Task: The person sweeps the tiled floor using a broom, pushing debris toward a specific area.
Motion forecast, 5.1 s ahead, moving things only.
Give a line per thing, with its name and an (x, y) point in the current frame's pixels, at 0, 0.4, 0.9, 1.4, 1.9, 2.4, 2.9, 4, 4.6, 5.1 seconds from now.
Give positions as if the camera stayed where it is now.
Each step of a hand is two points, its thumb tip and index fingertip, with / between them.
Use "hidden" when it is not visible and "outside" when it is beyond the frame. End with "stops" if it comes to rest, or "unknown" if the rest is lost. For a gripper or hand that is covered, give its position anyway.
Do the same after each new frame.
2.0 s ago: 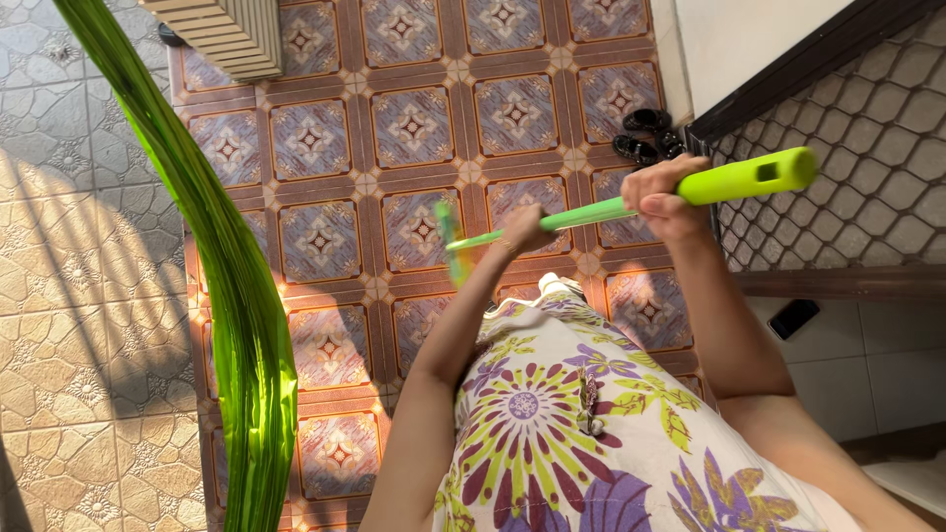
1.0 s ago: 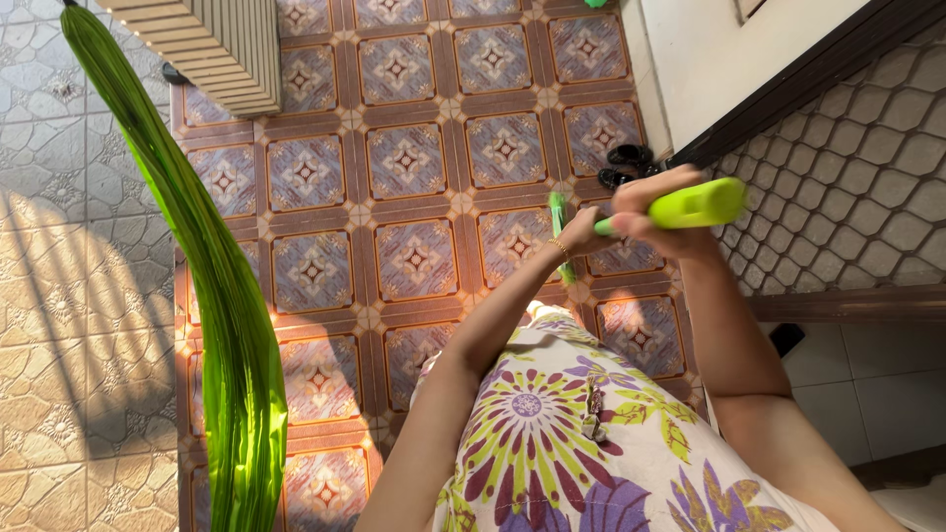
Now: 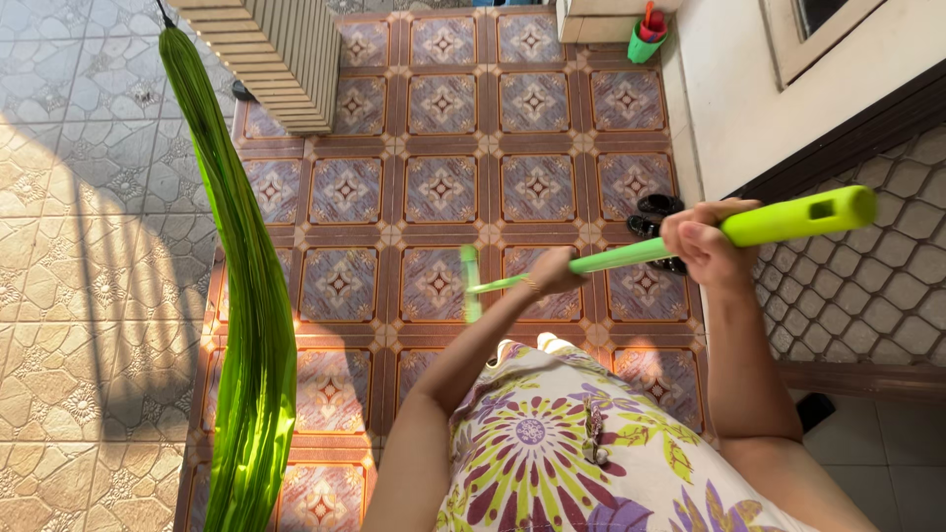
green long-handled broom: (594, 263) (626, 265) (554, 287) (558, 277) (630, 262) (533, 283) (576, 268) (519, 279) (626, 261) (555, 279)
left hand: (583, 279)/(578, 272) (626, 282)/(622, 266) (547, 300)/(542, 291) (551, 293)/(546, 289) (630, 282)/(627, 269) (526, 298)/(520, 291) (569, 283)/(566, 276) (511, 294)/(505, 287) (622, 279)/(614, 271) (549, 295)/(544, 290)
right hand: (690, 227)/(713, 252) (596, 272)/(615, 279) (623, 275)/(643, 285) (636, 251)/(652, 273) (599, 271)/(624, 282) (598, 261)/(616, 276) (658, 235)/(679, 258) (579, 260)/(591, 277) (592, 265)/(619, 277) (628, 265)/(646, 277)

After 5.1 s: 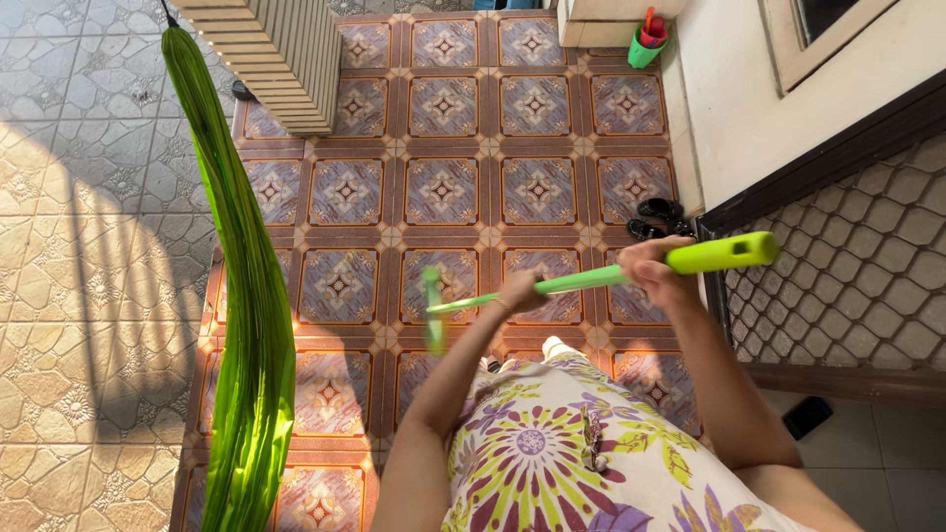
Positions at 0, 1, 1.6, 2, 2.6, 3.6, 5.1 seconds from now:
green long-handled broom: (559, 284) (628, 263) (531, 287) (548, 277) (601, 280) (607, 274) (619, 259)
left hand: (551, 299)/(546, 293) (631, 286)/(628, 278) (522, 303)/(517, 292) (536, 293)/(534, 287) (610, 293)/(605, 288) (602, 289)/(598, 282) (625, 279)/(625, 268)
right hand: (635, 271)/(652, 283) (597, 276)/(616, 289) (601, 265)/(616, 282) (640, 240)/(647, 263) (616, 279)/(644, 291) (680, 260)/(696, 282) (634, 242)/(659, 257)

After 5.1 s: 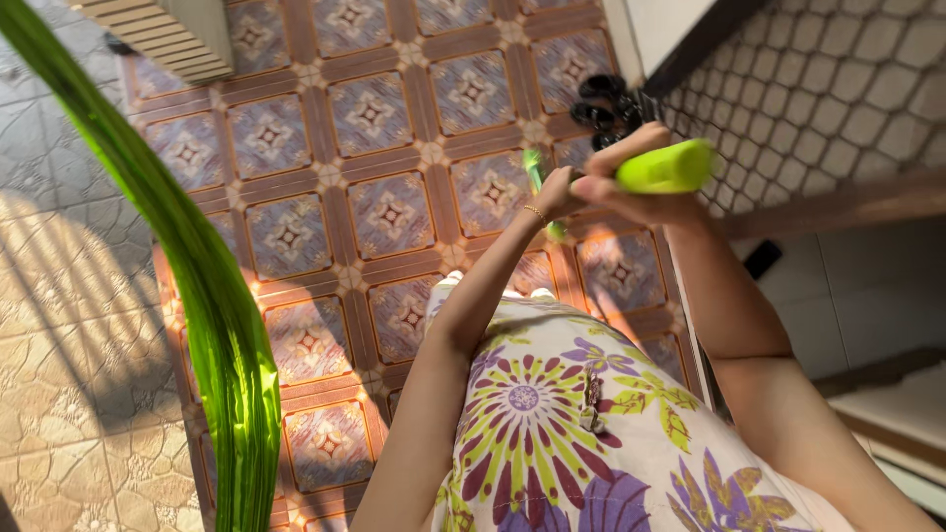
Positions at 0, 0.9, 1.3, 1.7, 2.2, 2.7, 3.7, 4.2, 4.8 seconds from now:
green long-handled broom: (579, 188) (538, 210) (601, 182) (589, 198) (557, 196) (600, 181) (527, 230) (604, 196) (505, 259)
left hand: (590, 200)/(588, 188) (517, 229)/(510, 225) (601, 206)/(598, 184) (591, 216)/(583, 208) (537, 216)/(528, 212) (604, 198)/(600, 184) (516, 247)/(509, 239) (592, 210)/(584, 203) (497, 269)/(491, 266)
right hand: (589, 180)/(619, 190) (630, 176)/(626, 199) (636, 173)/(664, 196) (634, 195)/(652, 212) (649, 158)/(659, 179) (616, 191)/(645, 197) (609, 182)/(621, 200) (581, 222)/(607, 230) (568, 229)/(585, 243)

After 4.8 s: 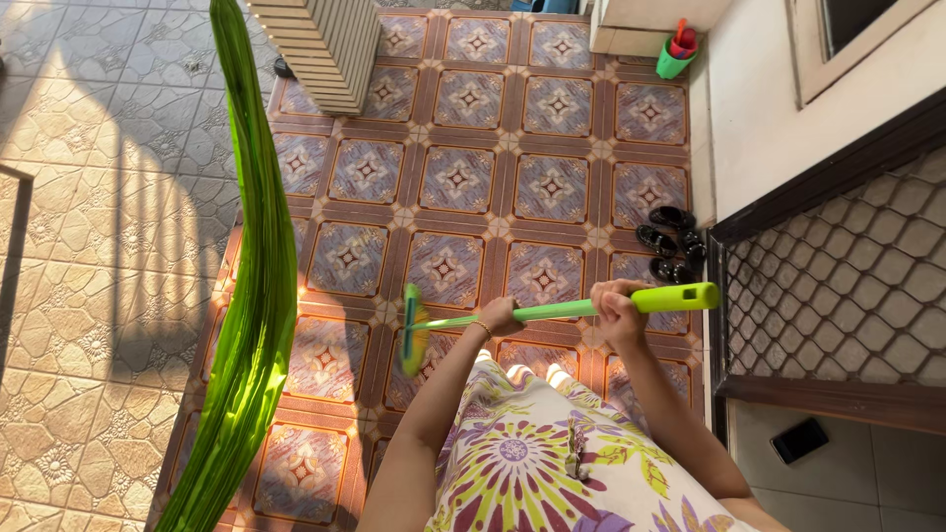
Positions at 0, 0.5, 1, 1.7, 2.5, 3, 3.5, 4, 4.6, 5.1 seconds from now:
green long-handled broom: (537, 312) (607, 296) (609, 307) (545, 317) (598, 312) (551, 311) (616, 304) (557, 306) (592, 297) (595, 307)
left hand: (525, 324)/(519, 320) (598, 311)/(589, 302) (615, 319)/(609, 313) (531, 329)/(525, 322) (596, 328)/(591, 318) (543, 328)/(538, 318) (630, 319)/(628, 306) (550, 321)/(545, 308) (586, 311)/(580, 303) (604, 320)/(601, 313)
right hand: (608, 294)/(619, 314) (708, 273)/(721, 297) (639, 308)/(661, 321) (631, 291)/(640, 310) (662, 308)/(682, 322) (632, 288)/(646, 308) (619, 303)/(647, 319) (628, 285)/(647, 303) (676, 279)/(695, 300) (609, 311)/(632, 322)

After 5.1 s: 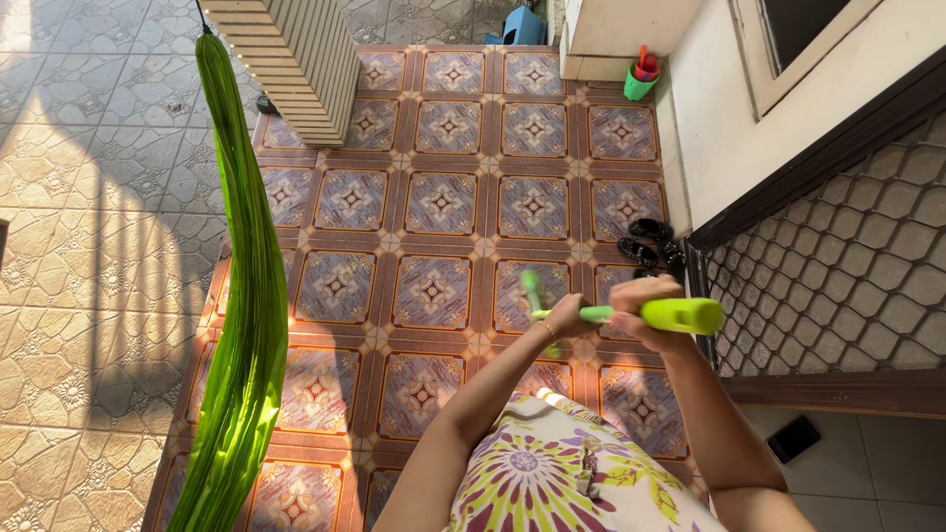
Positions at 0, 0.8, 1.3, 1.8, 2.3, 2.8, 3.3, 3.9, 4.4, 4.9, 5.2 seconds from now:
green long-handled broom: (593, 313) (567, 305) (589, 307) (520, 324) (589, 304) (592, 307) (521, 316) (574, 276) (465, 257) (529, 242) (595, 251)
left hand: (600, 328)/(597, 320) (556, 323)/(551, 312) (604, 320)/(596, 300) (510, 341)/(501, 331) (583, 323)/(572, 312) (603, 320)/(598, 312) (513, 334)/(506, 327) (583, 287)/(582, 287) (466, 276)/(463, 271) (523, 258)/(525, 259) (595, 264)/(584, 264)
right hand: (609, 315)/(632, 325) (653, 276)/(670, 298) (588, 306)/(609, 318) (589, 293)/(598, 312) (688, 275)/(705, 301) (624, 301)/(644, 315) (593, 290)/(605, 305) (602, 249)/(622, 228) outside unknown

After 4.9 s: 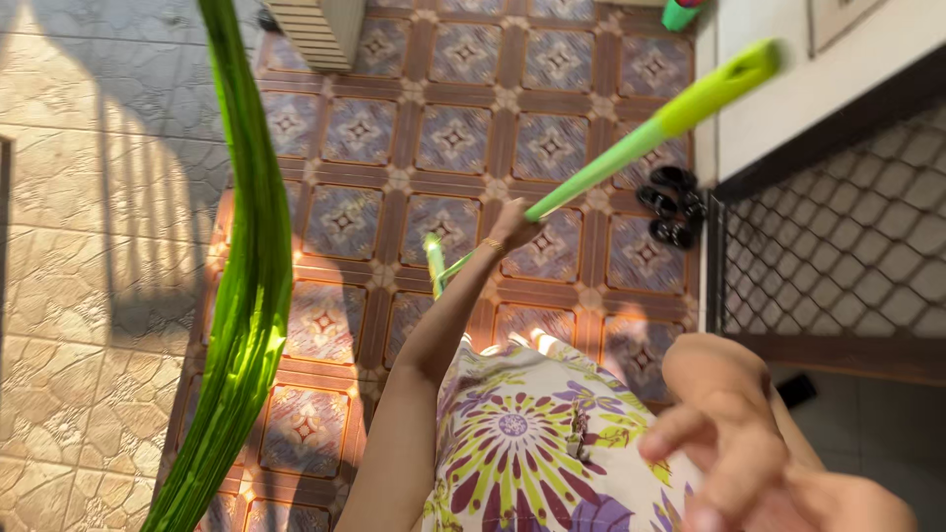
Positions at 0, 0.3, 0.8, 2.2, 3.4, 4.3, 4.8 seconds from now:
green long-handled broom: (550, 201) (620, 212) (563, 251) (537, 287) (602, 280) (544, 255) (565, 266)
left hand: (542, 219)/(544, 219) (618, 226)/(607, 226) (557, 260)/(548, 251) (534, 299)/(528, 290) (610, 291)/(603, 284) (539, 267)/(535, 258) (583, 277)/(582, 268)

